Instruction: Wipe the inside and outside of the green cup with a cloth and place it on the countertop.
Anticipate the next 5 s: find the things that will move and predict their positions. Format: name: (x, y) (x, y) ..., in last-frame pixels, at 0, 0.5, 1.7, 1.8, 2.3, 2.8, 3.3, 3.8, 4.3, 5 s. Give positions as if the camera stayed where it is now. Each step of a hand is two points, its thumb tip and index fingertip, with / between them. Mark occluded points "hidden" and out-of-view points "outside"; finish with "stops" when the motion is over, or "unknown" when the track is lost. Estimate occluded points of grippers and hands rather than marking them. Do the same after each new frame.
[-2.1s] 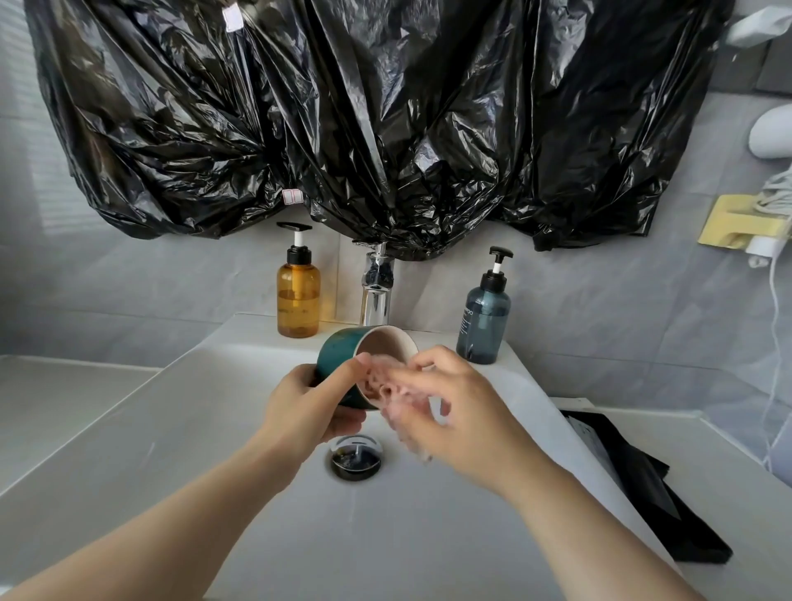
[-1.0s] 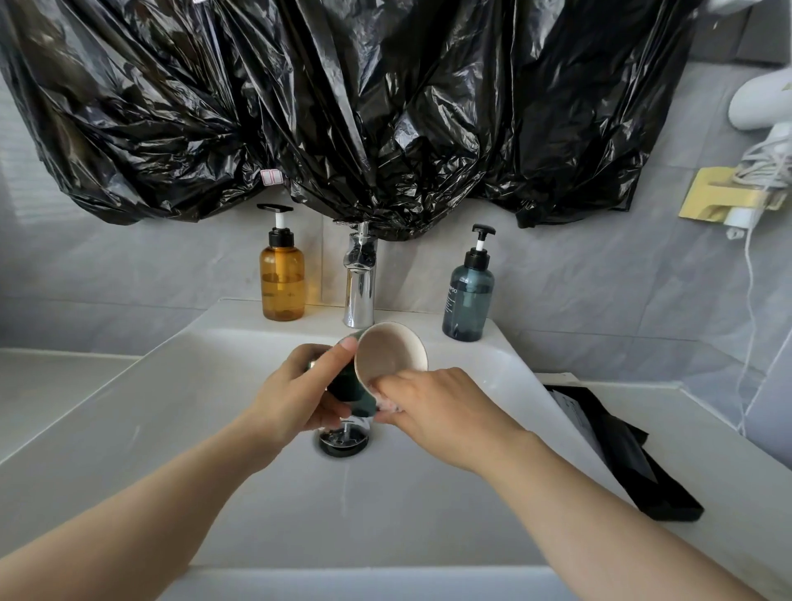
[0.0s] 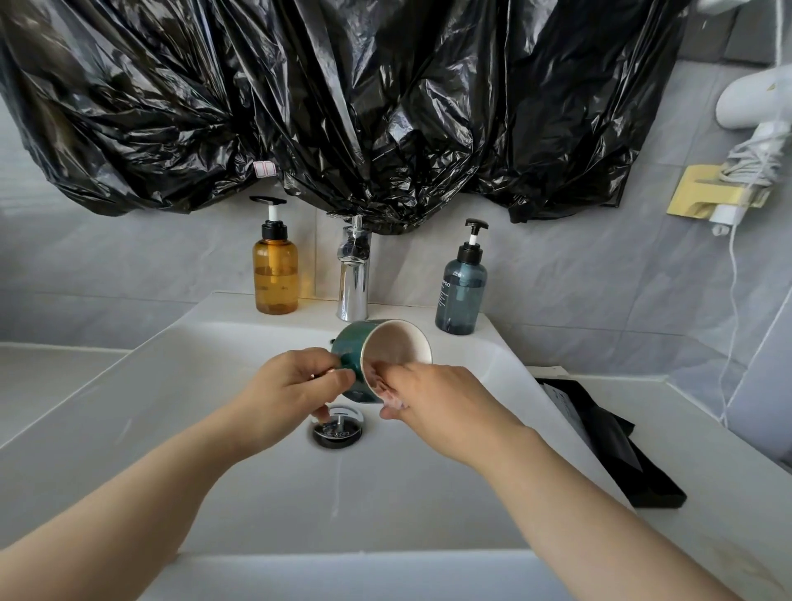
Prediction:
dark green mug: (380, 358) (384, 357) (386, 346) (388, 351) (384, 356) (395, 348) (356, 369) (335, 355) (361, 365) (360, 365)
pink dotted cloth: (385, 388) (387, 390) (397, 370) (404, 369) (411, 369) (431, 364) (397, 369) (370, 365) (392, 398) (382, 362)
left hand: (348, 372)/(339, 395) (360, 375)/(357, 394) (365, 373)/(353, 387) (369, 380)/(350, 395) (371, 386)/(365, 408) (371, 367)/(375, 373) (339, 321)/(355, 357) (315, 311)/(334, 330) (354, 333)/(360, 337) (361, 350)/(356, 341)
right hand: (374, 404)/(385, 387) (377, 408)/(396, 408) (392, 346)/(404, 377) (397, 344)/(411, 371) (406, 332)/(416, 363) (415, 338)/(437, 357) (373, 383)/(405, 391) (375, 369)/(377, 336) (398, 391)/(391, 376) (364, 369)/(387, 382)

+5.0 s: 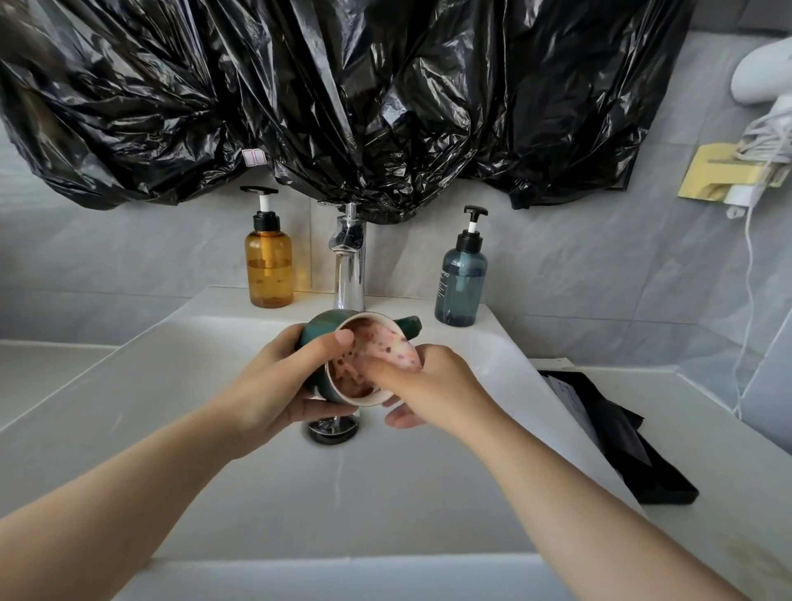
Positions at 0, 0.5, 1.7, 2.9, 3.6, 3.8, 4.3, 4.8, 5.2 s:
dark green mug: (351, 358) (375, 393) (367, 378) (377, 373) (372, 377) (372, 386) (372, 365) (366, 395) (366, 376)
pink dotted cloth: (375, 354) (393, 389) (373, 378) (391, 376) (382, 374) (381, 388) (381, 366) (378, 395) (378, 376)
left hand: (350, 342)/(348, 333) (379, 398)/(365, 370) (369, 370)/(354, 369) (373, 372)/(349, 339) (363, 362)/(361, 357) (373, 370)/(367, 376) (373, 363)/(353, 350) (378, 385)/(367, 373) (362, 353)/(356, 357)
right hand: (355, 363)/(381, 376) (414, 369)/(414, 382) (393, 355)/(403, 379) (407, 368)/(393, 379) (382, 375)/(392, 376) (398, 362)/(403, 387) (397, 369)/(375, 373) (393, 367)/(406, 396) (393, 385)/(372, 390)

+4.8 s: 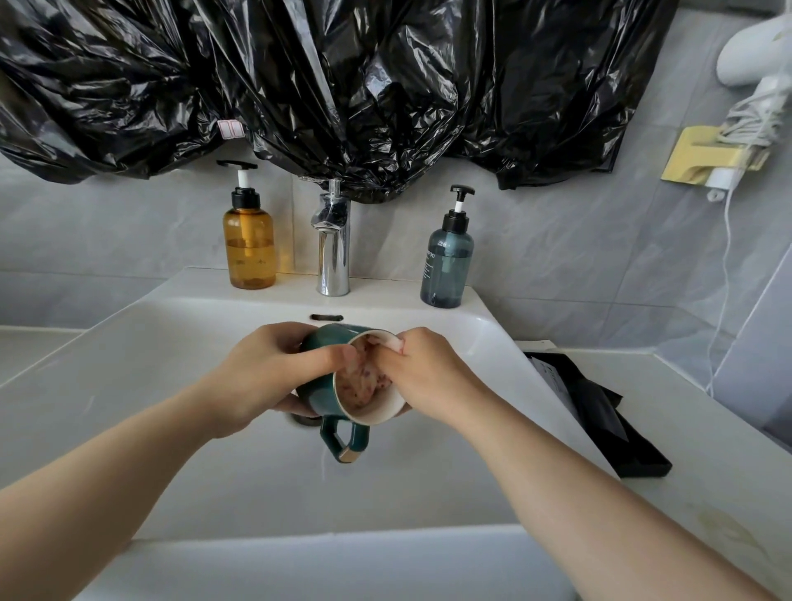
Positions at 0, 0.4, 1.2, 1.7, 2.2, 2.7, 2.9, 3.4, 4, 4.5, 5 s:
dark green mug: (350, 374) (350, 356) (347, 337) (348, 373) (347, 352) (330, 339) (331, 335) (335, 349) (334, 350) (334, 351) (321, 349)
pink dotted cloth: (363, 374) (363, 356) (360, 342) (359, 370) (357, 359) (343, 340) (339, 335) (329, 334) (335, 351) (330, 359) (344, 353)
left hand: (362, 363)/(351, 353) (346, 332)/(340, 337) (342, 327)/(333, 309) (360, 345)/(351, 344) (355, 326)/(344, 337) (337, 314)/(330, 328) (329, 308)/(327, 325) (324, 316)/(339, 335) (327, 320)/(329, 336) (333, 324)/(324, 341) (322, 312)/(319, 331)
right hand: (378, 347)/(391, 375) (378, 365)/(357, 371) (364, 350)/(377, 347) (377, 348)/(389, 316) (370, 363)/(353, 366) (347, 332)/(356, 360) (373, 350)/(339, 337) (358, 407)/(309, 346) (352, 404)/(357, 381) (347, 420)/(335, 372) (349, 370)/(346, 348)

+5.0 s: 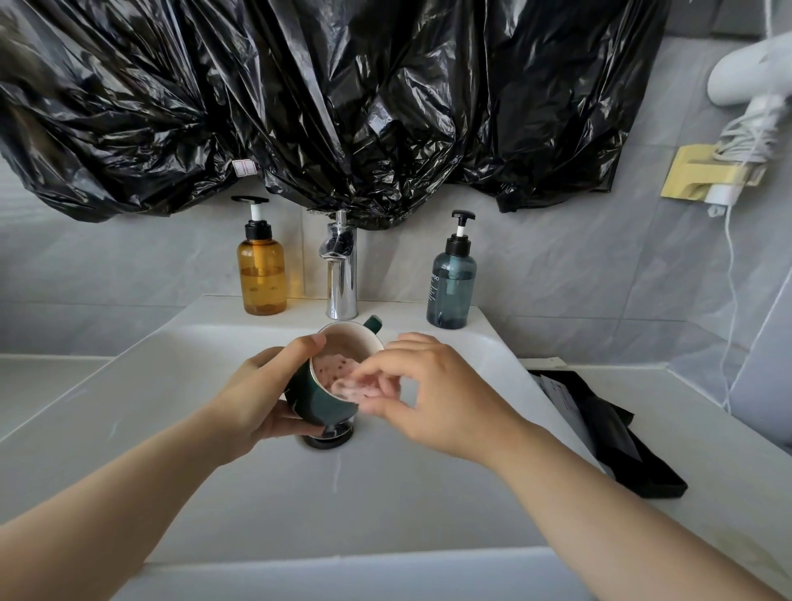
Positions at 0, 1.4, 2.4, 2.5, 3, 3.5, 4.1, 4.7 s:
dark green mug: (330, 374) (323, 351) (345, 335) (344, 333) (344, 341) (352, 346) (349, 353) (362, 343)
pink dotted cloth: (351, 379) (401, 360) (402, 378) (395, 392) (395, 394) (398, 383) (386, 424) (396, 420)
left hand: (331, 339)/(328, 356) (285, 310)/(346, 355) (315, 315)/(376, 354) (318, 307)/(378, 355) (332, 315)/(365, 330) (312, 317)/(358, 319) (318, 321)/(361, 329) (325, 323)/(354, 309)
right hand: (356, 396)/(353, 374) (421, 293)/(404, 268) (393, 295)/(375, 263) (388, 296)/(373, 260) (382, 310)/(377, 270) (398, 304)/(392, 265) (389, 296)/(372, 271) (409, 292)/(400, 266)

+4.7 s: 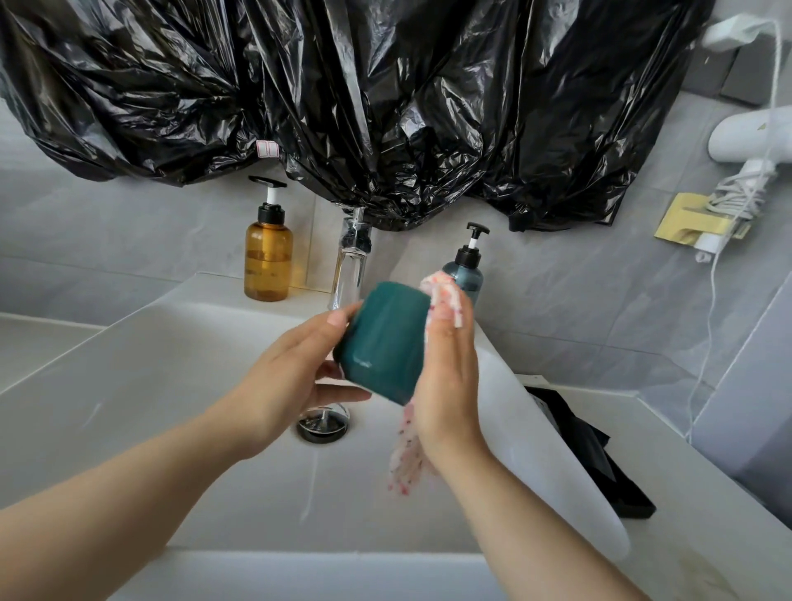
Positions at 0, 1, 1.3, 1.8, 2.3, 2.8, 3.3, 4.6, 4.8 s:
dark green mug: (384, 342) (399, 352) (387, 351) (373, 358) (348, 361) (361, 336) (396, 346) (375, 396) (350, 368)
pink dotted cloth: (411, 421) (412, 439) (413, 436) (398, 311) (372, 332) (386, 399) (407, 424) (383, 330) (363, 325)
left hand: (351, 318)/(377, 307) (343, 313)/(353, 348) (344, 323)/(343, 351) (357, 335)/(362, 366) (339, 320)/(353, 344) (332, 309)/(348, 327) (372, 325)/(358, 324) (356, 335)/(343, 379) (338, 319)/(334, 355)
right hand: (438, 297)/(427, 271) (441, 307)/(423, 298) (434, 306)/(429, 276) (397, 325)/(398, 275) (368, 339)/(346, 320) (402, 325)/(397, 295) (424, 318)/(397, 330) (395, 340)/(370, 329) (376, 351)/(357, 335)

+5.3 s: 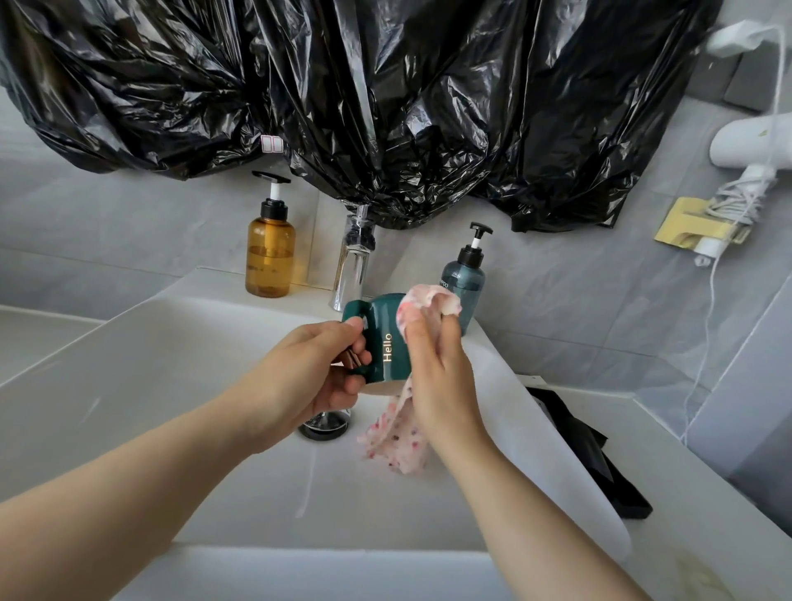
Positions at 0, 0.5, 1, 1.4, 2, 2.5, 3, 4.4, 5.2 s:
dark green mug: (386, 342) (414, 353) (396, 374) (381, 382) (381, 360) (380, 366) (385, 359) outside outside
pink dotted cloth: (406, 403) (409, 434) (431, 424) (422, 405) (418, 405) (433, 388) (457, 411) outside hidden
left hand: (359, 322)/(357, 356) (361, 331)/(348, 357) (366, 338)/(339, 369) (353, 340)/(339, 374) (344, 325)/(329, 362) (355, 326)/(333, 365) (339, 324)/(329, 366) unknown
right hand: (410, 308)/(408, 304) (448, 305)/(429, 316) (440, 314)/(415, 337) (406, 327)/(402, 359) (428, 318)/(425, 360) (432, 317)/(416, 348) (498, 323)/(463, 327) outside outside

